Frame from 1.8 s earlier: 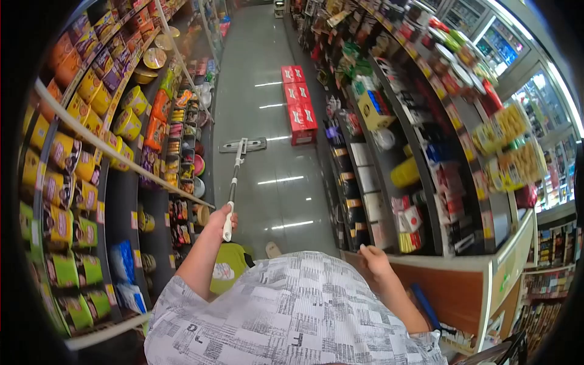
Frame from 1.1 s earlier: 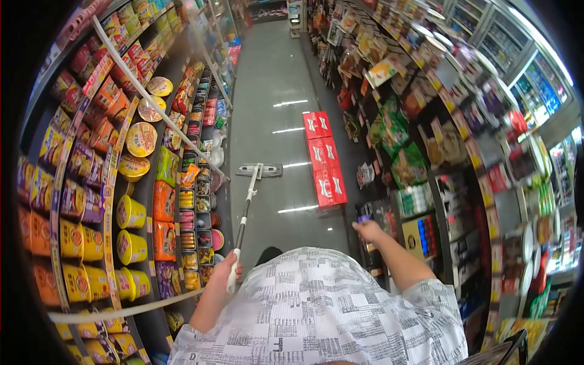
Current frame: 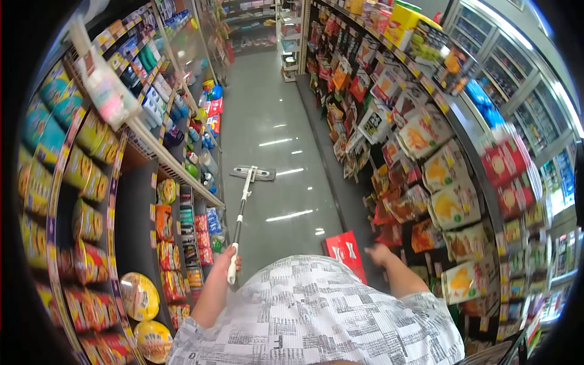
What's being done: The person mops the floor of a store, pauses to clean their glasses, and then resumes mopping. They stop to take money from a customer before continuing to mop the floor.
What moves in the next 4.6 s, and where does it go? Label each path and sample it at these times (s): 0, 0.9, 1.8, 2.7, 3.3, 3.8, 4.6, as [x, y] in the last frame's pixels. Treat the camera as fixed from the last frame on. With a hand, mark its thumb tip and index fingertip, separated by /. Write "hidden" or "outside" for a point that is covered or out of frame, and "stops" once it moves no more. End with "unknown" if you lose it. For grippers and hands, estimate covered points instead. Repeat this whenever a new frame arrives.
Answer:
flat mop with white and grey handle: [244, 202] [239, 71] [248, 30] [271, 12] [298, 12] [322, 15] [353, 20]
left hand: [233, 248]/[234, 245] [225, 87]/[226, 89] [237, 35]/[235, 39] [254, 10]/[256, 12] [284, 8]/[286, 12] [311, 10]/[312, 12] [342, 11]/[343, 14]
right hand: [365, 251]/[370, 256] [334, 139]/[338, 145] [287, 51]/[293, 55] [275, 34]/[276, 37] [276, 27]/[275, 30] [290, 24]/[289, 26] [329, 30]/[327, 33]

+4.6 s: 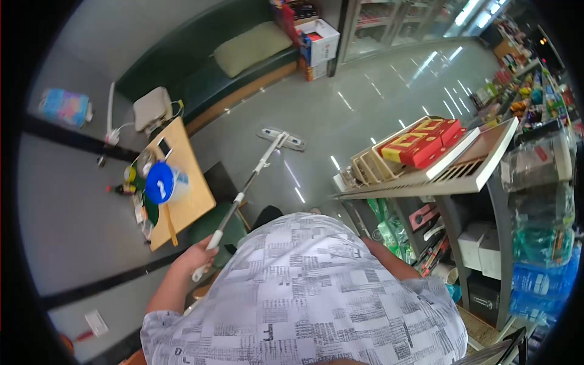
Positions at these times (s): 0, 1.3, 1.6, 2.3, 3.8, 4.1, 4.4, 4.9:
flat mop with white and grey handle: [250, 182] [337, 48] [362, 34] [418, 23] [476, 26] [479, 27] [482, 26] [489, 27]
left hand: [217, 252]/[216, 236] [281, 52]/[283, 57] [316, 33]/[315, 37] [399, 19]/[395, 22] [470, 23]/[468, 24] [474, 24]/[472, 25] [477, 23]/[475, 24] [483, 23]/[482, 24]
right hand: [352, 249]/[355, 249] [368, 85]/[370, 91] [392, 78]/[392, 84] [434, 84]/[433, 91] [496, 65]/[495, 68] [499, 52]/[499, 55] [498, 55]/[499, 57] [502, 57]/[502, 60]

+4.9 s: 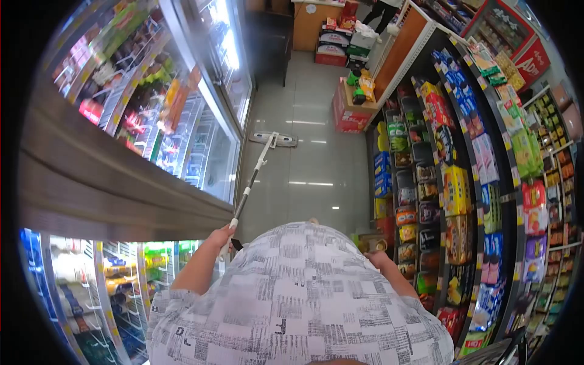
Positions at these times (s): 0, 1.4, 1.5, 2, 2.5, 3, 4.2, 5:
flat mop with white and grey handle: [255, 174] [279, 90] [284, 93] [300, 134] [321, 131] [336, 108] [303, 64] [303, 64]
left hand: [234, 227]/[234, 223] [248, 95]/[246, 93] [257, 97]/[251, 95] [252, 143]/[261, 132] [330, 128]/[325, 134] [348, 70]/[356, 73] [276, 33]/[278, 39] outside
right hand: [365, 254]/[367, 256] [366, 205]/[365, 210] [368, 211]/[367, 216] [369, 223]/[367, 227] [380, 156]/[380, 146] [355, 96]/[351, 94] outside [339, 4]/[340, 5]

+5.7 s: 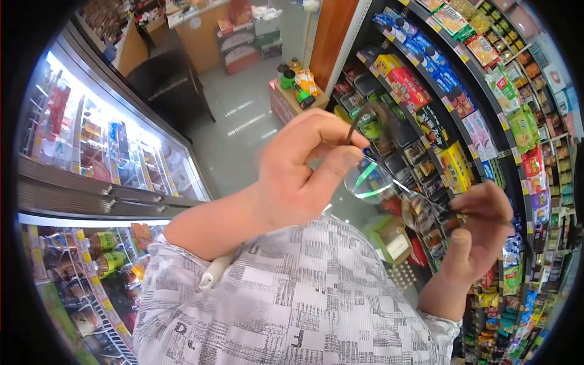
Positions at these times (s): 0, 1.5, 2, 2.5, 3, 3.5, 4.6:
flat mop with white and grey handle: [217, 268] [217, 268] [217, 268] [217, 268] [217, 268] [269, 212] [418, 216]
black half-rim eyeglasses: [398, 187] [423, 191] [456, 284] hidden hidden hidden hidden
left hand: [350, 151]/[354, 143] [360, 152]/[365, 146] [381, 310]/[407, 256] [267, 347]/[270, 342] [272, 140]/[267, 124] [267, 217]/[270, 203] [306, 165]/[300, 174]
right hand: [463, 247]/[487, 207] [503, 287]/[526, 242] [479, 313]/[490, 285] [476, 288]/[509, 250] [476, 222]/[506, 187] [387, 223]/[394, 212] [403, 232]/[404, 233]

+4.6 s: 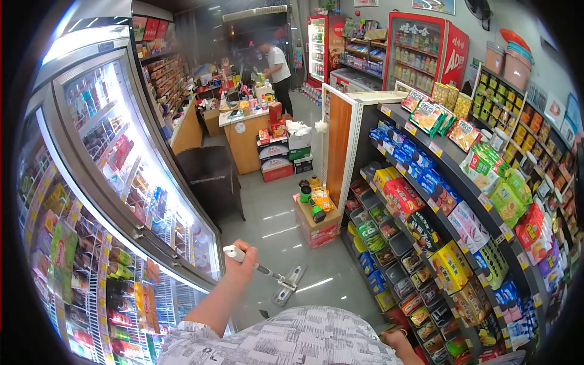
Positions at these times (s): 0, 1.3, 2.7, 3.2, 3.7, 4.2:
flat mop with white and grey handle: [268, 272] [255, 267] [264, 287] [279, 294] [323, 292] [345, 303]
left hand: [253, 249]/[249, 254] [261, 269]/[254, 267] [268, 300]/[269, 294] [299, 310]/[294, 307] [336, 307]/[331, 304] [351, 324]/[349, 321]
right hand: [381, 334]/[385, 335] [366, 340]/[373, 340] [225, 302]/[247, 277] [258, 334]/[270, 341] [315, 336]/[325, 344] [368, 349]/[362, 359]

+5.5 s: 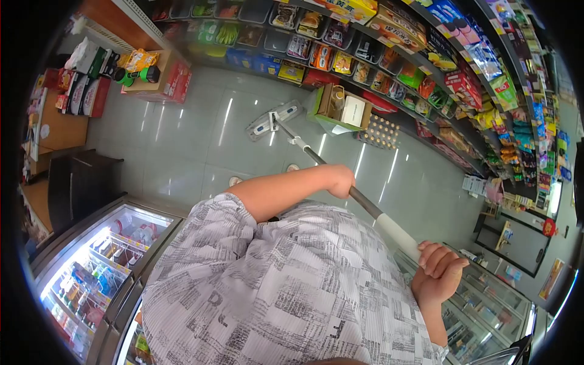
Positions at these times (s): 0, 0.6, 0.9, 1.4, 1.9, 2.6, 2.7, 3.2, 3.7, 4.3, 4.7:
flat mop with white and grey handle: [319, 162] [316, 163] [304, 160] [265, 169] [166, 163] [82, 175] [76, 175] [61, 166] [41, 159] [49, 119] [53, 89]
left hand: [344, 195]/[343, 193] [357, 191]/[351, 179] [354, 186]/[346, 180] [313, 186]/[310, 170] [208, 168]/[212, 170] [88, 176]/[94, 175] [85, 185]/[90, 182] [72, 229]/[77, 229] [38, 216]/[40, 210] [30, 181]/[32, 175] unknown
right hand: [469, 260]/[439, 277] [432, 242]/[446, 243] [428, 248]/[441, 229] [395, 208]/[399, 211] [237, 174]/[239, 165] [70, 172]/[80, 172] [70, 152]/[80, 154] [81, 109]/[87, 108] [62, 118]/[67, 116] [74, 84]/[81, 80] [79, 69]/[84, 67]

